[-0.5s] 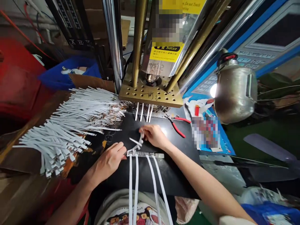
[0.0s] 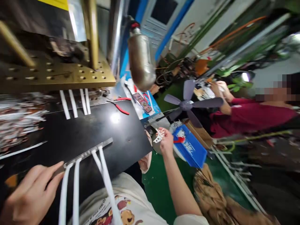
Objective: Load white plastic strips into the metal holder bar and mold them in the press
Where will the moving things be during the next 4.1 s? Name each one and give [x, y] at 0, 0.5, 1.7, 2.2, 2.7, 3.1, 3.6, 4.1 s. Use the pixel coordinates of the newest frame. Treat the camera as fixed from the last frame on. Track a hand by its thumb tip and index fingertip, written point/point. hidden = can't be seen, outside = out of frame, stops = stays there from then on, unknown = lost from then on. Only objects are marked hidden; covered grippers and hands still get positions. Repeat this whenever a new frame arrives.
metal holder bar: [92, 151] [88, 152] [83, 161] [83, 161] [83, 161] [76, 162] [68, 160] [82, 151]
metal holder bar: hidden hidden hidden hidden [89, 176] [72, 190] stops
white plastic runner: hidden hidden hidden hidden [92, 172] [73, 187] stops
bunch of molded white strips: [92, 184] [95, 192] hidden hidden hidden hidden hidden hidden
bunch of molded white strips: [76, 103] [76, 103] [76, 103] [85, 138] [99, 189] [73, 218] stops
right hand: [157, 129]/[155, 127] [120, 151]/[109, 149] [87, 70]/[86, 68] unknown

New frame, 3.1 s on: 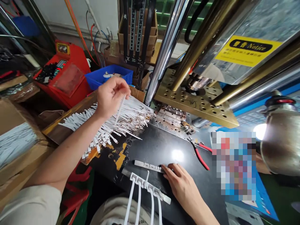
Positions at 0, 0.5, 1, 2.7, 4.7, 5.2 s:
metal holder bar: [150, 166] [146, 159] [156, 162] [149, 163] hidden hidden
white plastic strip: [120, 109] [102, 158] [137, 156] [149, 194] hidden hidden
white plastic strip: hidden hidden [192, 164] [160, 201] hidden hidden
left hand: [130, 86]/[127, 89] [128, 128]/[133, 125] [152, 157]/[152, 162] unknown
right hand: [168, 172]/[161, 167] [141, 137]/[141, 138] [166, 164]/[163, 168] [170, 169]/[166, 170] unknown

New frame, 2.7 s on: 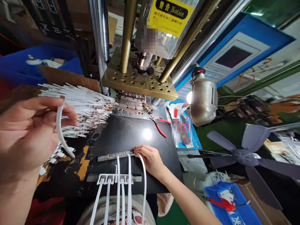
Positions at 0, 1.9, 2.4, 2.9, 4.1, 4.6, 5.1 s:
bunch of molded white strips: [112, 203] [112, 203] [112, 203] [112, 203] [112, 203] [112, 203] [117, 192]
white plastic strip: [119, 187] hidden hidden [127, 110] [128, 112] stops
white plastic strip: [130, 187] hidden hidden [132, 111] stops
white plastic strip: [145, 184] hidden hidden [139, 113] stops

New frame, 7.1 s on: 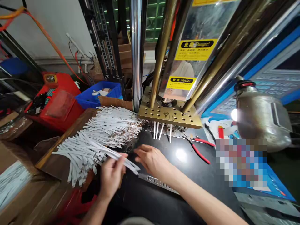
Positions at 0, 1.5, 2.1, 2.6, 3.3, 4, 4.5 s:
metal holder bar: [159, 183] [159, 183] [167, 186] [166, 183] [164, 177] [161, 176] [156, 175]
white plastic strip: hidden hidden [151, 206] [160, 212] [162, 210] stops
white plastic strip: hidden [146, 161] [221, 211] outside [174, 209] [180, 217] [180, 217]
white plastic strip: hidden hidden hidden hidden hidden [150, 141] outside
right hand: [136, 155]/[137, 159] [171, 168]/[167, 165] [176, 179]/[174, 181] [176, 195]/[169, 194] [170, 174]/[164, 181] [171, 152]/[170, 155] [179, 183]/[174, 182]

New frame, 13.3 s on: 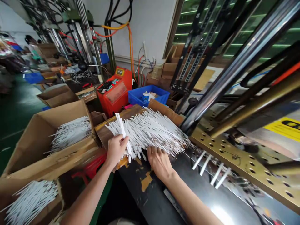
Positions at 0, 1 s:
metal holder bar: [175, 206] [184, 214]
left hand: [130, 137]/[126, 147] [152, 155]/[153, 155]
right hand: [153, 153]/[149, 151] outside

